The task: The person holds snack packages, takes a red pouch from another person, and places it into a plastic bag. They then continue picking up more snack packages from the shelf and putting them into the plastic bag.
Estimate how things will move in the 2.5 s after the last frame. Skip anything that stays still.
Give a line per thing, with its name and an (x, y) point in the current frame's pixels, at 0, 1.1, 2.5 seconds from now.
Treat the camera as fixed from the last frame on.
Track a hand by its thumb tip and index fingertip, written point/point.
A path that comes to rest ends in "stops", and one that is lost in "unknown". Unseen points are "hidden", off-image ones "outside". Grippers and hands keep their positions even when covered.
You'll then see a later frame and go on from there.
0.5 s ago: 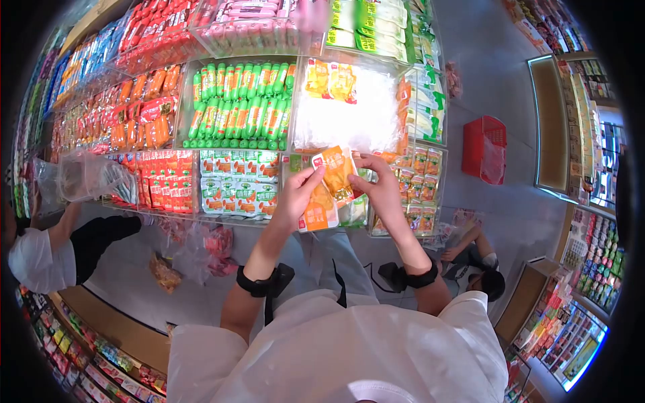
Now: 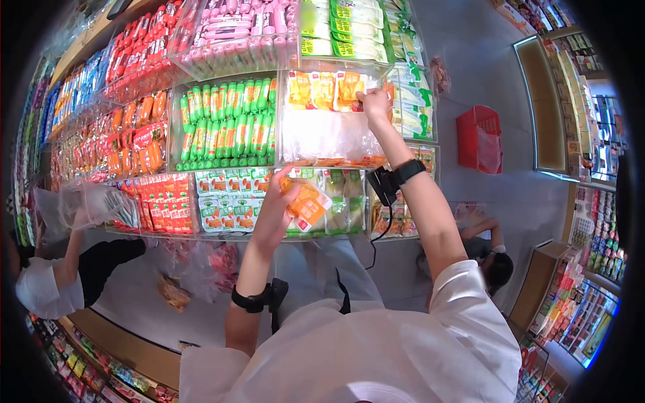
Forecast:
orange snack packet: (306, 204) (345, 187) (374, 94)
left hand: (296, 185)/(295, 171) (327, 175)/(334, 168) (375, 103)/(361, 96)
right hand: (356, 93)/(363, 94) (368, 188)/(362, 180) (432, 210)/(427, 207)

